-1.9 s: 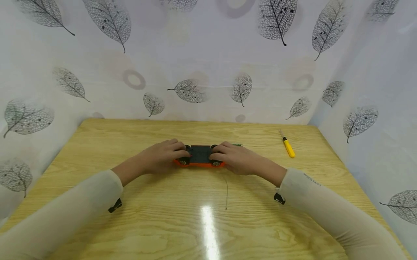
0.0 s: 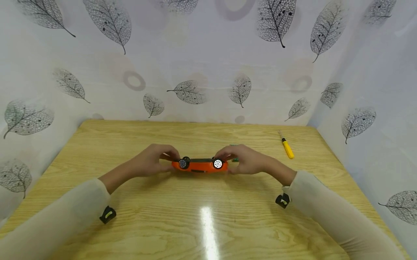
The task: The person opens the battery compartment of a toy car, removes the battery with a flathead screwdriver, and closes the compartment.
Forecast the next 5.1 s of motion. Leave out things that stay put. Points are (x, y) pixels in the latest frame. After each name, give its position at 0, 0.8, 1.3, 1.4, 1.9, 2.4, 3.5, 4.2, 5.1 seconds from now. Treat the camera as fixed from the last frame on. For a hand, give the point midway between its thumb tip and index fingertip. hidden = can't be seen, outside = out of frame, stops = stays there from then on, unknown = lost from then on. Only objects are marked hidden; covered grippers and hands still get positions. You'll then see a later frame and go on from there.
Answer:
orange toy car: (200, 165) (200, 161) (200, 159) (200, 159) (200, 157) (200, 154) (200, 149) stops
left hand: (177, 165) (175, 162) (176, 159) (176, 159) (176, 156) (177, 150) (178, 144) stops
right hand: (221, 166) (223, 161) (224, 158) (224, 157) (223, 154) (223, 150) (221, 143) stops

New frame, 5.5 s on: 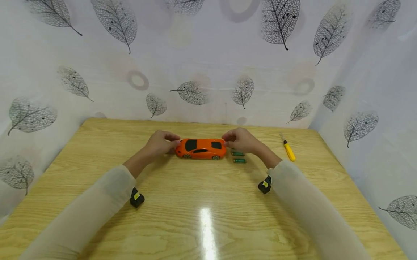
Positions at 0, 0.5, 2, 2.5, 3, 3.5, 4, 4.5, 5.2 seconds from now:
orange toy car: (201, 149) (201, 149) (201, 150) (200, 151) (199, 153) (199, 155) (199, 155) (200, 156) (203, 157)
left hand: (179, 141) (187, 149) (184, 146) (189, 149) (190, 149) (192, 150) (193, 151) (195, 154) (199, 156)
right hand: (222, 142) (220, 148) (212, 167) (212, 164) (203, 171) (198, 175) (198, 175) (201, 173) (202, 174)

